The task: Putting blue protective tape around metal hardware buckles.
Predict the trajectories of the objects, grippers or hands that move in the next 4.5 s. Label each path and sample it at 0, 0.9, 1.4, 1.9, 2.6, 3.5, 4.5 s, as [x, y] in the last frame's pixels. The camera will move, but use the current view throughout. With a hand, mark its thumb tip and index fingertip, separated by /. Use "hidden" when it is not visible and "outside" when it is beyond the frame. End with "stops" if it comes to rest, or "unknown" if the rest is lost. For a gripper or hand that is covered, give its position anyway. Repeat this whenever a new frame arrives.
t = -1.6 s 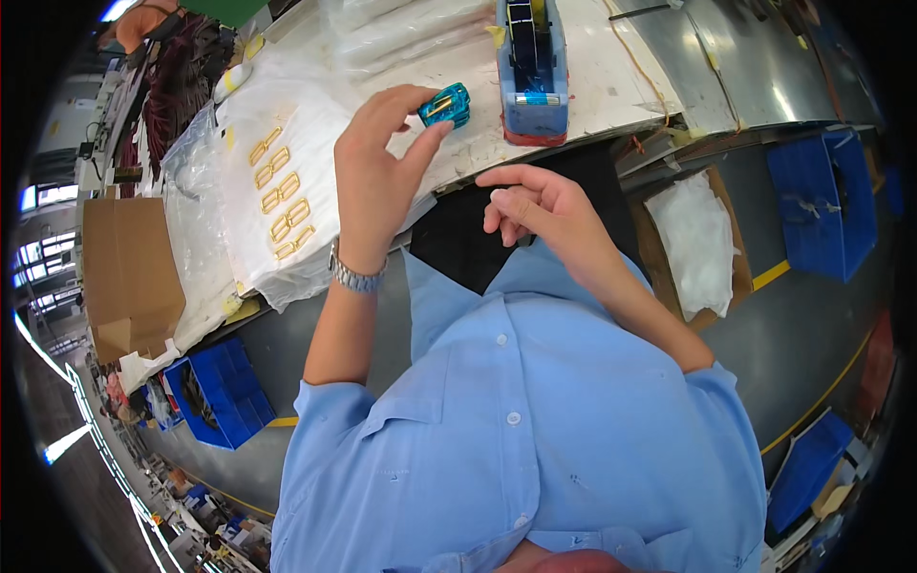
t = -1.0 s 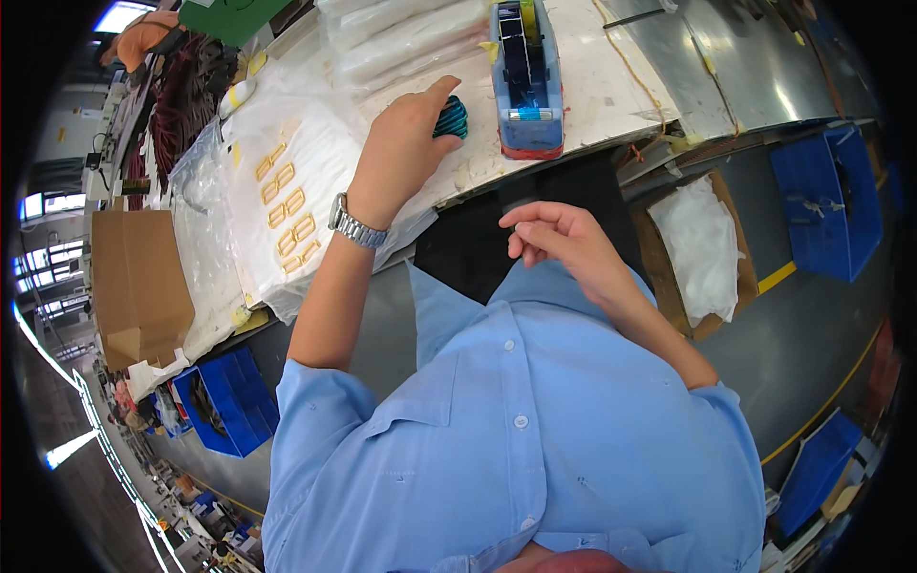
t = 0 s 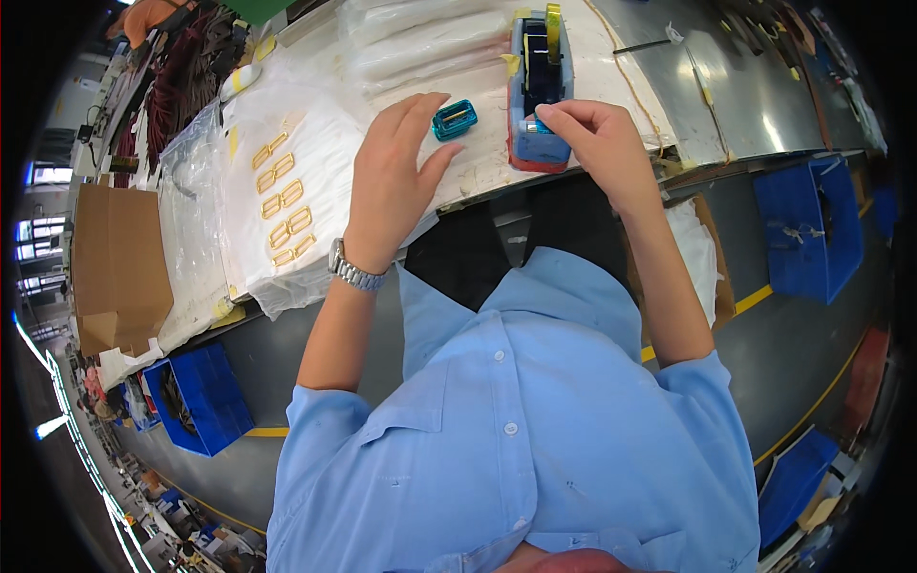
stack of blue-taped buckles: [454, 120] [461, 110] [464, 131] [443, 222] [414, 226] [228, 328] hidden
clear plastic bag: [191, 203] [191, 203] [191, 203] [191, 203] [191, 203] [191, 203] [190, 247]
left hand: [453, 144]/[445, 97] [468, 133]/[458, 96] [468, 159]/[453, 123] [446, 249]/[433, 211] [408, 248]/[377, 208] [228, 340]/[220, 320] [217, 256]/[208, 242]
right hand: [540, 109]/[540, 119] [563, 110]/[561, 108] [482, 147]/[446, 161] [442, 205]/[421, 202] [396, 167]/[360, 196] [210, 285]/[195, 262] [189, 303]/[184, 304]

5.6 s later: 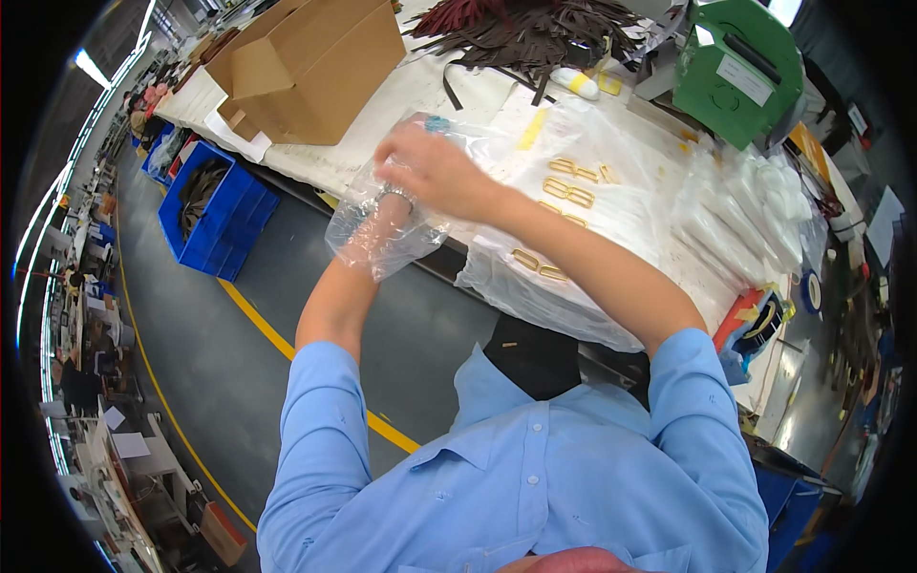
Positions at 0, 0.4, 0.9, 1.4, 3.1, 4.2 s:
clear plastic bag: [401, 201] [394, 205] [410, 208] [399, 211] [402, 208] [431, 200]
left hand: [445, 133]/[437, 122] [443, 133]/[431, 121] [434, 146]/[431, 128] [448, 160]/[455, 151] [457, 142]/[456, 121] [555, 270]/[555, 264]
right hand: [384, 171]/[386, 161] [484, 142]/[495, 141] [489, 141]/[498, 140] [483, 142]/[494, 142] [485, 133]/[493, 130] [660, 390]/[656, 382]

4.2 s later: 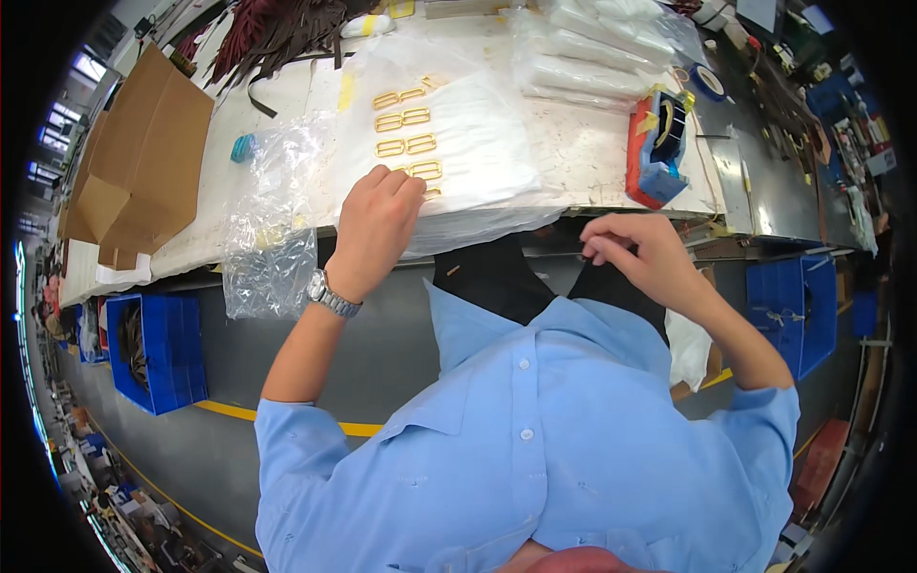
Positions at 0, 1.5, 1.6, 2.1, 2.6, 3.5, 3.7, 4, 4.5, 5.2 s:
gold metal buckle: [430, 193] [564, 188] [561, 193] [584, 209] [582, 203] [589, 216] stops
left hand: [420, 199]/[415, 194] [613, 174]/[608, 171] [610, 179]/[605, 178] [648, 195]/[637, 199] [645, 188]/[635, 197] stops
right hand: [594, 243]/[586, 237] [648, 218]/[641, 223] [645, 219]/[638, 225] [647, 221]/[637, 220] [639, 228]/[627, 219] [645, 230]/[635, 232] [645, 230]/[634, 231] [644, 231]/[634, 228] [651, 222]/[632, 225] [664, 222]/[646, 222]

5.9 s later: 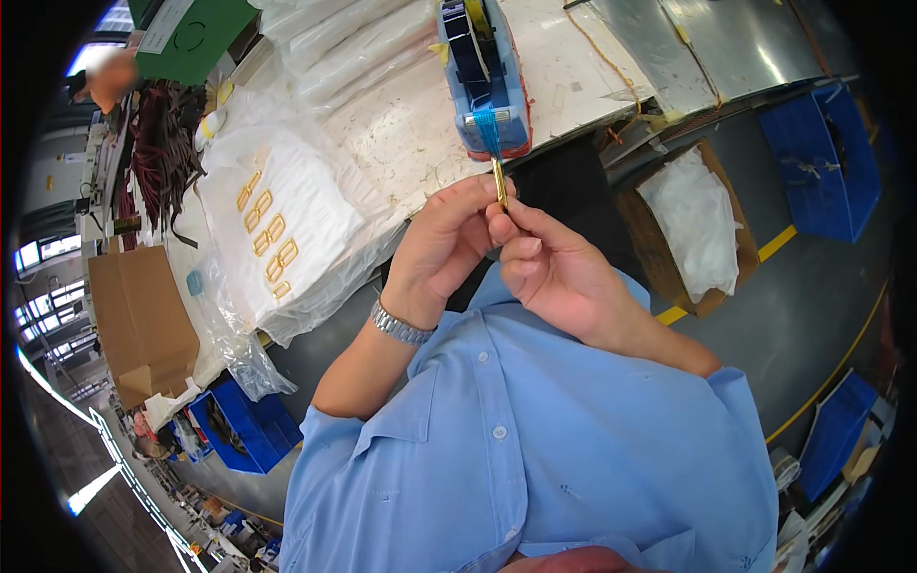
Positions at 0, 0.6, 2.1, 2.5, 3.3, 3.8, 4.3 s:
gold metal buckle: [500, 185] [494, 176] [485, 165] [487, 161] [499, 158] [511, 157] [519, 167]
left hand: [487, 179]/[507, 182] [484, 178]/[491, 182] [485, 156]/[487, 169] [489, 153]/[485, 169] [488, 152]/[511, 147] [488, 151]/[522, 145] [503, 156]/[520, 162]
right hand: [526, 200]/[499, 207] [509, 189]/[503, 146] [490, 193]/[478, 156] [486, 190]/[469, 164] [508, 179]/[486, 169] [516, 172]/[496, 175] [531, 165]/[502, 184]

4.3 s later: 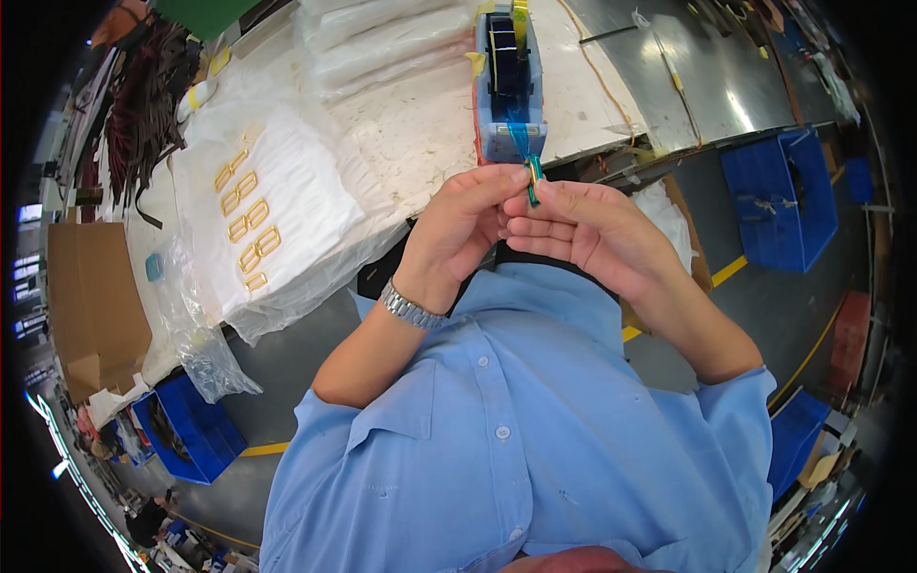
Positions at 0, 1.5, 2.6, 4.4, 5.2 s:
gold metal buckle: [533, 180] [514, 201] [423, 150] [418, 134] [418, 134]
gold metal buckle: [268, 242] [268, 242] hidden [262, 201] [506, 209]
strip of blue tape: [521, 142] [515, 122] [515, 122] [509, 175] [499, 158]
left hand: [517, 169]/[530, 177] [496, 213]/[509, 216] [413, 142]/[402, 140] [252, 212]/[256, 207] [502, 194]/[494, 202]
right hand: [551, 180]/[516, 194] [512, 214]/[500, 191] [484, 218]/[468, 219] [512, 221]/[509, 226] [514, 229]/[499, 218]

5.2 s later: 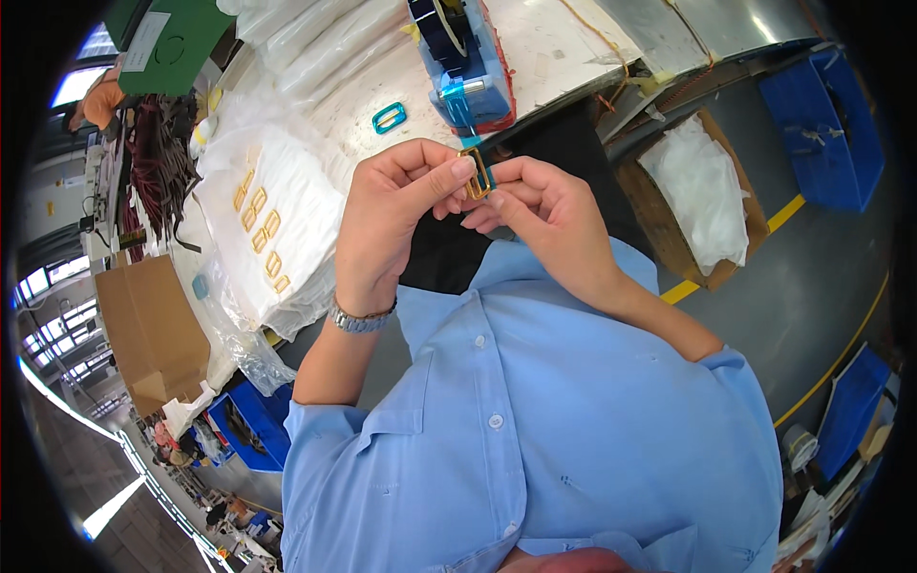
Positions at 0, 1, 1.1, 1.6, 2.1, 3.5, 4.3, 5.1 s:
gold metal buckle: [476, 175] [482, 164] [485, 162] [491, 163] [487, 153] [470, 145] [466, 131] [470, 152]
left hand: [466, 159]/[465, 169] [465, 151]/[475, 165] [440, 151]/[457, 157] [477, 153]/[495, 155] [475, 157]/[491, 162] [475, 179]/[473, 166] [466, 142]/[477, 155] [484, 174]/[464, 157]
right hand: [496, 193]/[479, 185] [491, 183]/[479, 169] [492, 182]/[477, 170] [509, 177]/[483, 183] [493, 187]/[490, 185] [479, 166]/[474, 143] [477, 129]/[470, 136] [472, 127]/[460, 137]

